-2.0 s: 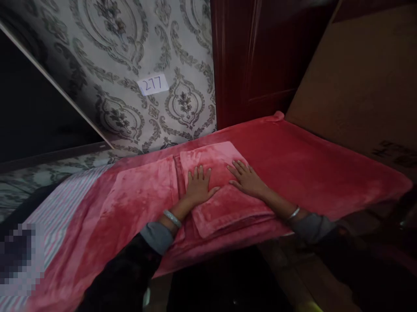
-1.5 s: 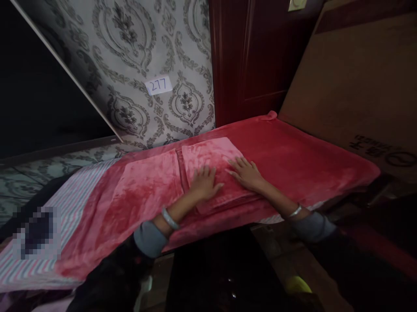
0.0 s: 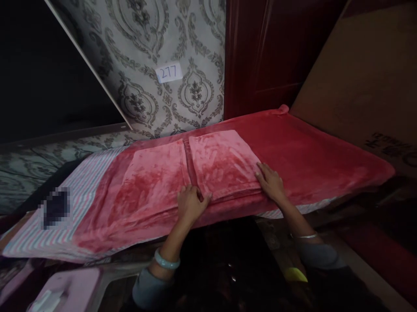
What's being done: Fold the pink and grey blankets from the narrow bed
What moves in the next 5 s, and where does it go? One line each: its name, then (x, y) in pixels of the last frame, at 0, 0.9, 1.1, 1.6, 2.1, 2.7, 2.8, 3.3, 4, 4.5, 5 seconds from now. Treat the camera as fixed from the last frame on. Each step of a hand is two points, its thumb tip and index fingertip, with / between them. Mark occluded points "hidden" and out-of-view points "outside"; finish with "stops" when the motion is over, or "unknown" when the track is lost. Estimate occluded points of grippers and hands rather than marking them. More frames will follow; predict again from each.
left hand: (208, 193)/(201, 197) (209, 181)/(204, 167) (220, 189)/(212, 173) (218, 189)/(210, 175) (202, 180)/(200, 173) (192, 191)/(189, 179) (192, 190)/(190, 180) (186, 183)/(187, 170) (184, 164)/(181, 156) (184, 165)/(182, 157) (184, 152)/(182, 145)
right hand: (257, 171)/(256, 163) (248, 168)/(248, 158) (237, 175)/(237, 163) (236, 176)/(236, 165) (228, 172)/(228, 160) (201, 185)/(202, 171) (201, 185)/(201, 172) (199, 174)/(199, 162) (191, 157)/(191, 151) (186, 152)/(188, 143) (188, 150)/(188, 143)

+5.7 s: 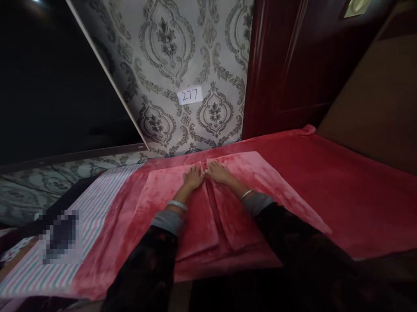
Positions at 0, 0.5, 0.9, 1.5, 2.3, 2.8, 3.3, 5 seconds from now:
folded pink fleece blanket: (214, 199) (214, 199) (214, 199) (214, 199) (213, 200) (210, 200) (244, 191) (251, 194)
left hand: (204, 175)/(200, 168) (215, 217)/(208, 201) (215, 227)/(209, 209) (204, 246)/(205, 227) (132, 229)/(137, 223) unknown
right hand: (207, 173)/(208, 165) (216, 213)/(213, 195) (217, 232)/(216, 211) (216, 247)/(211, 222) (190, 200)/(197, 180) (187, 194)/(196, 183) (259, 162)/(247, 157) (287, 192)/(279, 172)

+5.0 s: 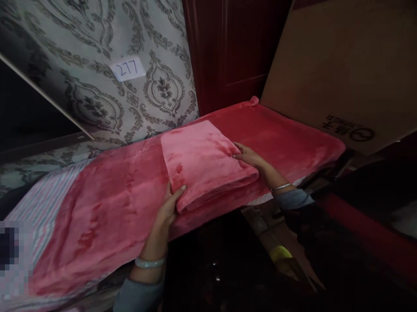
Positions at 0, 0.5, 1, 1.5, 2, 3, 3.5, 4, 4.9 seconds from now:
folded pink fleece blanket: (205, 165) (200, 164) (168, 187) (162, 181) (185, 178) (189, 178) stops
left hand: (188, 184)/(179, 173) (174, 186)/(168, 174) (105, 203)/(116, 199) (128, 191)/(116, 181) (142, 188)/(136, 179) (139, 165)/(142, 162) (149, 154)/(145, 151) unknown
right hand: (231, 157)/(226, 142) (233, 159)/(234, 147) (214, 147)/(217, 144) (200, 131)/(199, 128) (242, 173)/(239, 173) (219, 143)/(216, 142) (210, 139)/(209, 133) (219, 141)/(219, 137) (242, 172)/(241, 168)

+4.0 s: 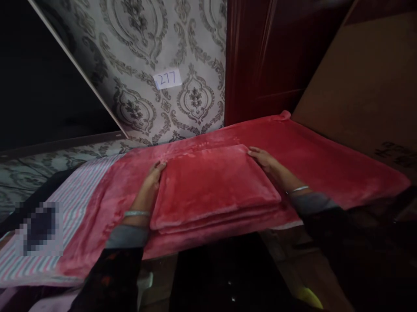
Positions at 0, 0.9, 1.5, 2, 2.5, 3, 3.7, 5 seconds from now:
right hand: (245, 153)/(245, 149) (272, 192)/(268, 187) (275, 205)/(275, 203) (272, 198)/(269, 197) (280, 199)/(278, 195) (232, 183)/(234, 168) (234, 187)/(235, 172) (218, 195)/(214, 183)

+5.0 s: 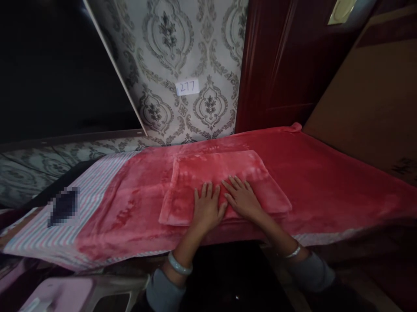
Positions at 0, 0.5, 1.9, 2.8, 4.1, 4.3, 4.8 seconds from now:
left hand: (225, 204)/(219, 187) (200, 210)/(209, 203) (222, 168)/(221, 156) (209, 164)/(205, 156) (225, 203)/(223, 186) (217, 202)/(214, 184) (195, 201)/(191, 188)
right hand: (226, 194)/(222, 183) (187, 203)/(180, 190) (228, 155)/(230, 148) (230, 163)/(231, 156) (225, 196)/(222, 183) (233, 196)/(231, 182) (266, 199)/(262, 188)

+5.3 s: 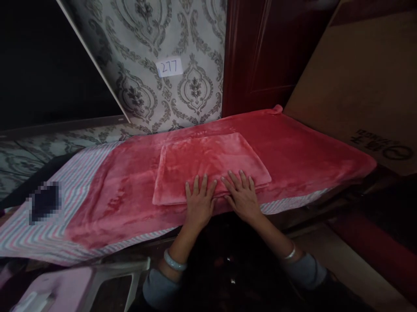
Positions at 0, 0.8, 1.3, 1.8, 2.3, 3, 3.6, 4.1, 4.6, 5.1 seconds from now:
left hand: (216, 198)/(216, 181) (205, 196)/(210, 184) (190, 177)/(187, 165) (188, 176)/(186, 164) (205, 161)/(206, 150) (205, 159)/(206, 149) (205, 158)/(207, 148) (204, 159)/(206, 149) (187, 149)/(182, 142) (186, 150)/(182, 143)
right hand: (225, 193)/(220, 178) (226, 188)/(221, 177) (203, 186)/(199, 172) (209, 185)/(204, 173) (259, 173)/(260, 164) (258, 169)/(255, 162) (258, 173)/(263, 180) (268, 155)/(263, 157) (220, 142)/(221, 136) (221, 144)/(222, 138)

